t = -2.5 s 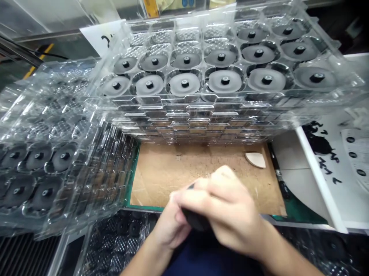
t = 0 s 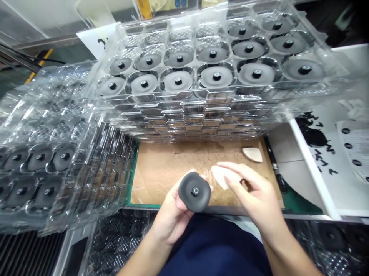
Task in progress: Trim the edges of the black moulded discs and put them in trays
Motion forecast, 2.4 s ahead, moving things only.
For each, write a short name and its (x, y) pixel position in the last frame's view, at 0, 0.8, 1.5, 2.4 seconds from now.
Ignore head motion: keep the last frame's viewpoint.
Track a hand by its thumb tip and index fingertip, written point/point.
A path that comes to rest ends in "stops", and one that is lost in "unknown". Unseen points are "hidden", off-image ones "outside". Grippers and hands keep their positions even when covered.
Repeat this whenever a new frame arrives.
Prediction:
black moulded disc: (194, 192) (188, 195) (203, 200) (215, 227)
white wedge-shaped sponge: (224, 176) (201, 179) (216, 187) (215, 185)
left hand: (185, 203)/(196, 175) (170, 201)/(191, 177) (210, 213)/(176, 181) (221, 253)/(198, 177)
right hand: (218, 181)/(209, 174) (214, 192)/(207, 185) (227, 198)/(219, 191) (221, 240)/(217, 224)

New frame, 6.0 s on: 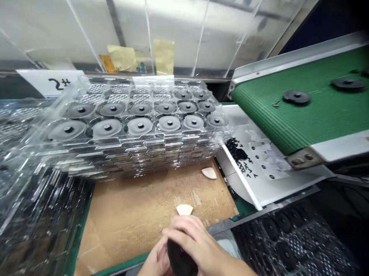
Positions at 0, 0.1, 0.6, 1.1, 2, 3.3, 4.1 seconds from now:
black moulded disc: (182, 257) (168, 238) (142, 212) (147, 221) (150, 218) (155, 218) (156, 229)
white wedge-shaped sponge: (184, 210) (184, 210) (173, 219) (141, 204) (166, 219) (160, 201) (154, 214)
left hand: (168, 251)/(179, 224) (156, 241)/(166, 218) (129, 216)/(137, 199) (151, 219)/(155, 206) (143, 224)/(150, 201) (146, 229)/(151, 201) (155, 222)/(154, 201)
right hand: outside/(165, 233) (181, 243)/(181, 202) (175, 218)/(170, 219) (147, 213)/(138, 213) (169, 212)/(160, 212) (164, 218)/(151, 211) (167, 214)/(158, 207)

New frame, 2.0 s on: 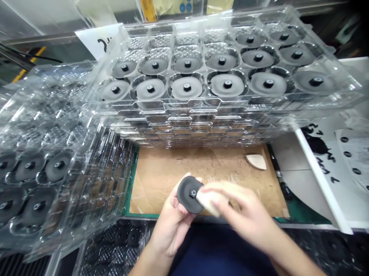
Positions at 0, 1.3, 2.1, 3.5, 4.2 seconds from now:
black moulded disc: (191, 194) (198, 198) (196, 206) (208, 231) (198, 193)
white wedge-shaped sponge: (209, 201) (204, 181) (199, 195) hidden (222, 195)
left hand: (186, 201)/(189, 175) (192, 209)/(192, 176) (198, 201)/(193, 176) (201, 237)/(210, 199) (189, 192)/(193, 175)
right hand: (213, 195)/(201, 191) (209, 201)/(194, 190) (215, 200)/(205, 189) (215, 209)/(194, 213) (224, 195)/(218, 185)

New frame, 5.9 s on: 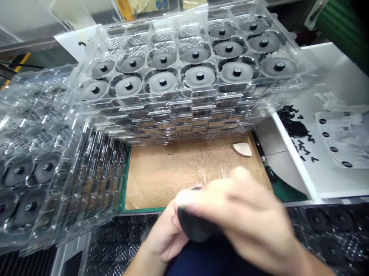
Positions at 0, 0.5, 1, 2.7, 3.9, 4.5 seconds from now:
black moulded disc: (197, 221) (194, 215) (185, 201) (190, 220) (176, 188) (182, 205)
white wedge-shaped sponge: (187, 198) (190, 196) hidden hidden hidden (189, 171)
left hand: (191, 218)/(206, 191) (188, 219)/(199, 197) (182, 202)/(184, 179) (190, 204)/(195, 188) (177, 200)/(177, 175) (170, 211)/(186, 182)
right hand: (215, 202)/(192, 197) (197, 195)/(182, 205) (190, 185)/(171, 189) (184, 200)/(168, 208) (179, 210)/(162, 200) (196, 171)/(182, 171)

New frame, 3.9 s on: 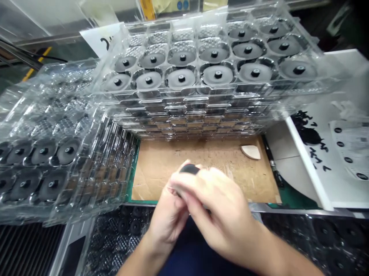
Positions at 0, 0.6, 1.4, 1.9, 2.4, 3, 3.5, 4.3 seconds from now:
black moulded disc: (189, 176) (195, 192) (192, 180) (197, 184) (191, 185) (186, 188) (196, 200) (188, 225)
white wedge-shaped sponge: hidden (201, 163) (192, 198) (215, 187) (184, 198) (200, 166) stops
left hand: (191, 187)/(190, 165) (185, 195)/(198, 172) (197, 187)/(194, 164) (190, 193)/(194, 165) (189, 193)/(201, 176) (164, 180)/(196, 176) (205, 214)/(169, 177) (183, 233)/(187, 234)
right hand: (196, 194)/(179, 183) (210, 162)/(196, 162) (197, 194)/(181, 188) (218, 183)/(204, 180) (202, 185)/(181, 192) (215, 173)/(207, 170) (231, 197)/(226, 191) unknown

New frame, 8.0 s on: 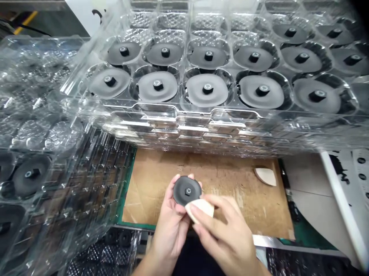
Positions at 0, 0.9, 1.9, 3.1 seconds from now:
black moulded disc: (187, 192) (185, 203) (188, 205) (189, 199)
white wedge-shaped sponge: (200, 210) (213, 209) (224, 227) (231, 235)
left hand: (186, 201)/(178, 177) (177, 218)/(180, 184) (205, 252)/(190, 196) (216, 247)/(193, 200)
right hand: (206, 210)/(195, 200) (211, 208)/(198, 205) (228, 235)/(212, 227) (233, 245)/(220, 234)

